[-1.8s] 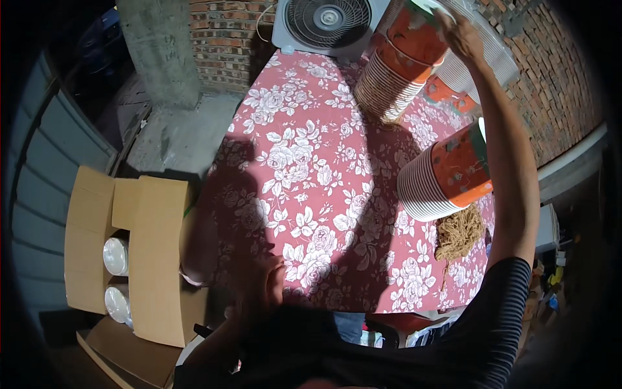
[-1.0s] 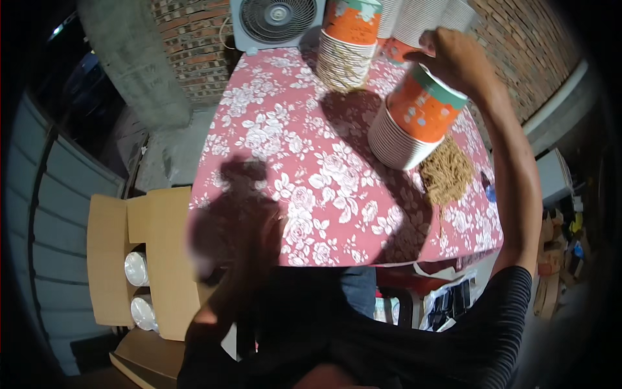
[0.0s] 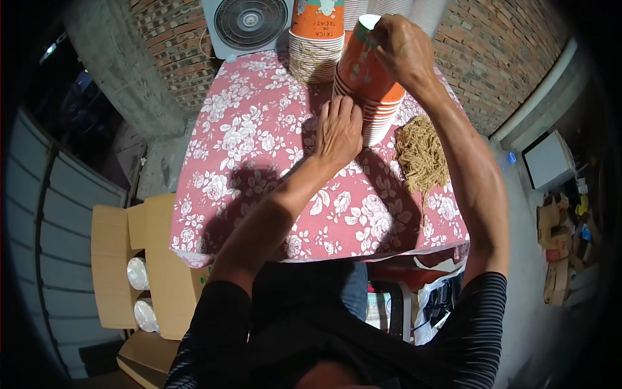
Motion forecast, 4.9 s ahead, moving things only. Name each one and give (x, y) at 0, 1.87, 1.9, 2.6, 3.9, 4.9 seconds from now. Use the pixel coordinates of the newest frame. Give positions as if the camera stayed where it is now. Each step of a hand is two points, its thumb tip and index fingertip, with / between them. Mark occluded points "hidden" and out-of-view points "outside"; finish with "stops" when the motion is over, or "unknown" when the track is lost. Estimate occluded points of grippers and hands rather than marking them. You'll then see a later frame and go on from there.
orange Halloween paper bucket: (370, 64) (319, 182) (320, 183) (321, 187) (321, 187) (320, 308)
strand of twine: hidden (441, 175) (441, 176) (413, 250) (360, 273) (355, 305)
left hand: (354, 126)/(354, 111) (347, 239)/(353, 221) (349, 243)/(357, 226) (404, 261)/(408, 247) (354, 275)/(351, 277) (303, 296)/(301, 290)
right hand: (371, 37)/(380, 34) (447, 169)/(449, 171) (449, 170)/(451, 171) (425, 246)/(424, 249) (361, 279)/(357, 268) (356, 311)/(354, 310)

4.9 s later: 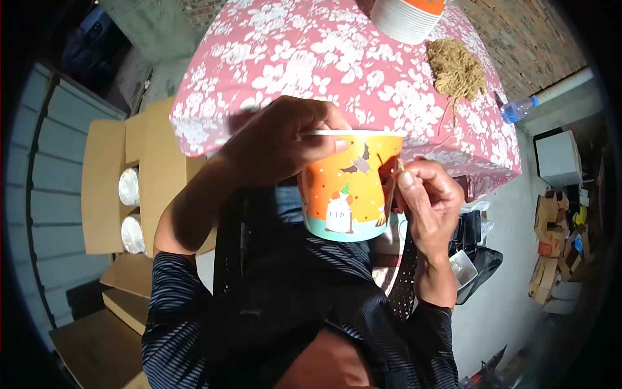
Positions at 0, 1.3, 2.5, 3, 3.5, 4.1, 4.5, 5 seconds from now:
orange Halloween paper bucket: (348, 183) (333, 195) (330, 194) stops
strand of twine: (399, 167) (349, 171) (360, 178) (378, 196) stops
left hand: (336, 148)/(332, 144) (331, 179)/(333, 176) (329, 197)/(318, 184) (333, 216)/(337, 184) (335, 220)/(341, 185) (337, 226)/(344, 190) (336, 229)/(346, 196) (340, 221)/(342, 211)
right hand: (401, 175)/(398, 175) (353, 173)/(351, 177) (358, 188)/(358, 185) (351, 217)/(351, 215) (352, 216)/(350, 216) (354, 219)/(350, 218) (354, 218)/(349, 218) (352, 213)/(351, 216)

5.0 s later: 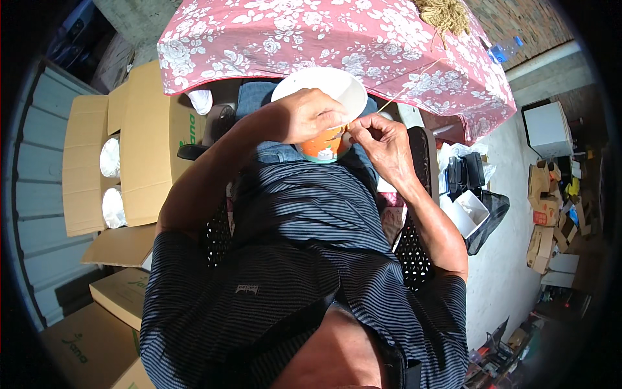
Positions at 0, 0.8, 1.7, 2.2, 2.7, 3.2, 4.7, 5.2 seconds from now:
orange Halloween paper bucket: (322, 115) (315, 112) (307, 109) (314, 111) (320, 115) (321, 114) (360, 119) (360, 119)
strand of twine: (383, 107) (384, 111) (381, 111) (388, 110) (350, 128) (353, 121) (395, 156) (401, 147)
left hand: (341, 129)/(342, 124) (338, 126)/(339, 126) (339, 123)/(339, 124) (336, 118)/(339, 123) (343, 117)/(343, 122) (355, 121)/(353, 118) (396, 153)/(384, 159) (396, 150)/(390, 155)
right hand: (354, 126)/(351, 132) (351, 135)/(354, 139) (360, 132)/(353, 136) (359, 120)/(355, 130) (350, 132)/(344, 131) (355, 124)/(347, 128) (387, 164)/(390, 167) (391, 169)/(393, 166)

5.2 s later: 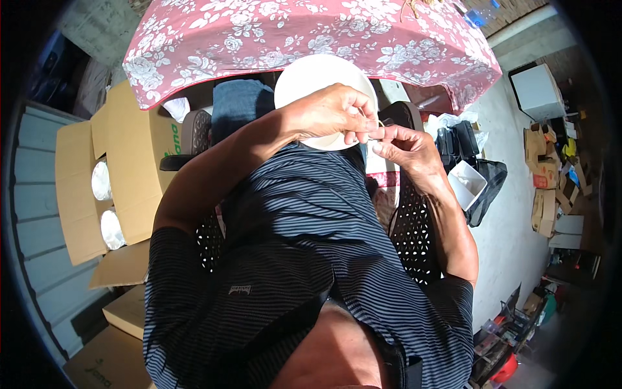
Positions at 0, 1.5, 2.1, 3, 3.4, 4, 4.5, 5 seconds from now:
strand of twine: (380, 124) (373, 132) (374, 124) (359, 138) (368, 138) (368, 139) (365, 133) (363, 128)
left hand: (374, 128)/(369, 134) (371, 133)/(369, 137) (361, 125)/(360, 129) (363, 125)/(366, 119) (364, 147)/(372, 132) (361, 136)/(365, 132) (359, 129)/(364, 124) (360, 125)/(360, 120)
right hand: (373, 148)/(375, 145) (367, 143)/(366, 139) (373, 142)/(372, 147) (360, 149)/(360, 156) (373, 144)/(369, 159) (377, 139)/(368, 147) (368, 135)/(365, 138) (370, 131)/(367, 133)

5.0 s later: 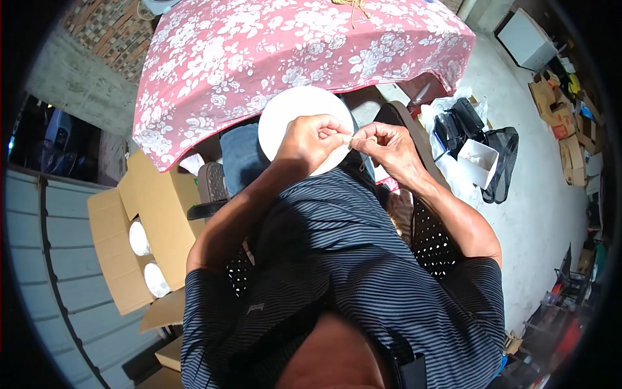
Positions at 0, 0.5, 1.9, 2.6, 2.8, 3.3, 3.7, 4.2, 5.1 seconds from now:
orange Halloween paper bucket: (305, 129) (305, 129) (305, 129) (298, 128) (298, 128) (300, 126) (314, 125) (308, 127) (255, 132)
strand of twine: (349, 141) (358, 140) (358, 136) (359, 133) (362, 132) (372, 133) (385, 129) (381, 122) (285, 138)
left hand: (345, 139)/(345, 135) (345, 145)/(346, 146) (346, 135)/(354, 139) (338, 132)/(344, 138) (347, 139)/(351, 137) (340, 145)/(341, 141) (349, 152)/(351, 149) (336, 146)/(332, 143) (284, 127)/(278, 120)
right hand: (355, 142)/(355, 145) (357, 143)/(355, 144) (370, 134)/(366, 137) (376, 125)/(375, 138) (377, 122)/(374, 136) (403, 114)/(399, 129) (410, 110)/(407, 121) (423, 100)/(419, 109) (277, 169)/(281, 167)

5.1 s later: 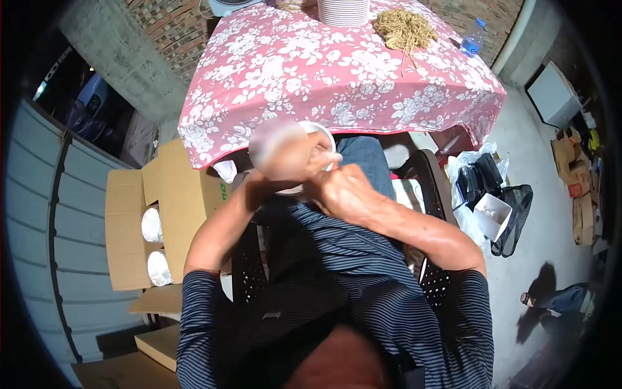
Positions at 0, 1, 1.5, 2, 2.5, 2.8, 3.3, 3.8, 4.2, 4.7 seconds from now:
orange Halloween paper bucket: (301, 156) (313, 171) (317, 172) (321, 171) (328, 165) (322, 165) (320, 164) (317, 164) stops
strand of twine: (328, 167) (322, 144) (334, 134) (356, 102) (369, 119) (343, 170) (343, 169) (343, 170) (343, 171) (345, 181)
left hand: (330, 157)/(323, 149) (313, 157)/(316, 151) (317, 148)/(312, 137) (329, 165)/(327, 154) (327, 168)/(324, 160) (324, 170)/(324, 156) (327, 175)/(329, 158) (333, 178)/(336, 159) (333, 171)/(338, 161) (340, 171)/(340, 170)
right hand: (315, 193)/(319, 193) (327, 132)/(320, 122) (353, 97)/(341, 100) (377, 75)/(366, 79) (378, 111)/(374, 118) (350, 176)/(347, 186) (349, 175)/(345, 183) (348, 177)/(344, 183) (348, 175)/(344, 183) (353, 177)/(353, 186)

